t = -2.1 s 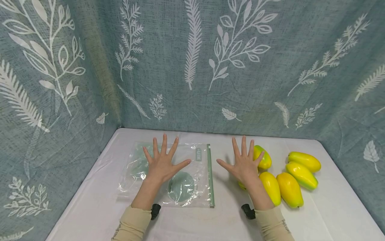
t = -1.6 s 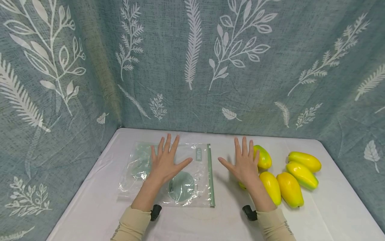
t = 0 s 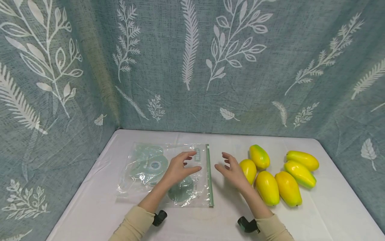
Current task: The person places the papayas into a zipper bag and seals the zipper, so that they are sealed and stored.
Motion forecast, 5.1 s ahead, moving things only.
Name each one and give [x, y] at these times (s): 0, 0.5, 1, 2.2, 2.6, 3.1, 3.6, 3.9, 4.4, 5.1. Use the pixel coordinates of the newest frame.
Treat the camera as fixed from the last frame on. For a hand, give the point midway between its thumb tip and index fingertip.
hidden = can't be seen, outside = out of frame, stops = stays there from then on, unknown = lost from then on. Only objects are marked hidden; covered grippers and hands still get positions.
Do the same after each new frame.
left hand: [191, 158] [195, 163] [196, 166] [197, 171] [199, 170] [198, 172] [195, 174] [195, 174] [194, 174] [191, 169]
right hand: [211, 158] [208, 163] [207, 165] [205, 166] [206, 165] [205, 165] [205, 169] [203, 174] [199, 178] [200, 180]

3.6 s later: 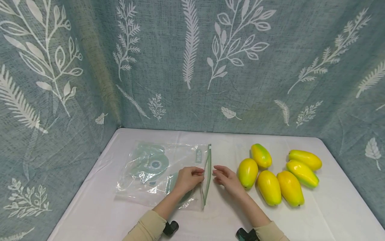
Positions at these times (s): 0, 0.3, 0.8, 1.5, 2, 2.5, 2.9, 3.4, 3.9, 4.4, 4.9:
left hand: [196, 173] [196, 174] [195, 173] [192, 169] [184, 164] [176, 159] [170, 155] [176, 159] stops
right hand: [206, 168] [203, 173] [200, 177] [201, 179] [202, 179] [203, 180] [204, 180] [203, 180] [202, 178] [205, 175] [221, 166]

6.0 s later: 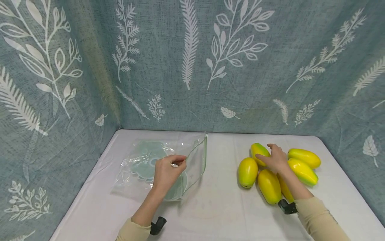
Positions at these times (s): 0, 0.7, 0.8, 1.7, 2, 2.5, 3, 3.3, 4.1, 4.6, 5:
yellow-green papaya: [260, 154] [260, 155] [260, 155] [258, 149] [250, 148] [230, 151] [213, 158] [207, 164] [200, 167] [197, 166] [186, 175]
right hand: [253, 149] [253, 153] [253, 153] [251, 146] [244, 144] [224, 149] [209, 156] [203, 160] [195, 160] [192, 163] [191, 169]

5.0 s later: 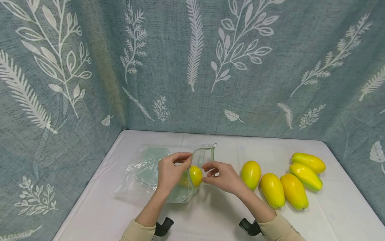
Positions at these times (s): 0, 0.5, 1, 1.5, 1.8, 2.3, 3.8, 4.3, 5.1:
yellow papaya: [294, 191] [294, 191] [294, 191] [294, 191] [294, 191] [294, 191] [293, 189] [297, 183] [260, 167]
right hand: [194, 172] [202, 170] [229, 161] [240, 160] [240, 163] [248, 158] [283, 184] [287, 179] [251, 163]

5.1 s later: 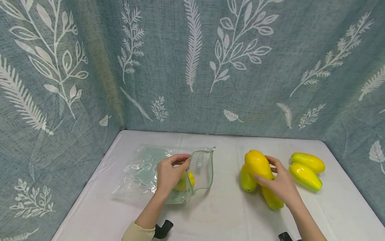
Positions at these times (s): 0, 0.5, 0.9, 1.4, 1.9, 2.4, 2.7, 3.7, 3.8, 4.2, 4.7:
yellow papaya: [259, 167] [235, 164] [222, 165] [207, 166] [195, 173] [189, 178] stops
right hand: [250, 164] [228, 162] [215, 163] [201, 164] [194, 166] [195, 169] [201, 167] [235, 159] [239, 159] [253, 161] [260, 172]

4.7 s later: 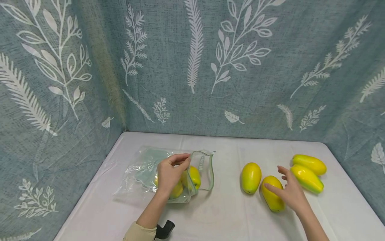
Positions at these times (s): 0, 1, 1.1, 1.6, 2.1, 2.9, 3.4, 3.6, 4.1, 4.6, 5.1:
yellow papaya: [273, 193] [272, 192] [273, 191] [270, 180] [255, 171] [218, 168] [202, 169] [200, 169] [199, 169] [195, 168] [192, 169]
right hand: [261, 173] [260, 184] [261, 183] [260, 174] [244, 165] [209, 163] [195, 163] [193, 163] [194, 165] [190, 167] [187, 169]

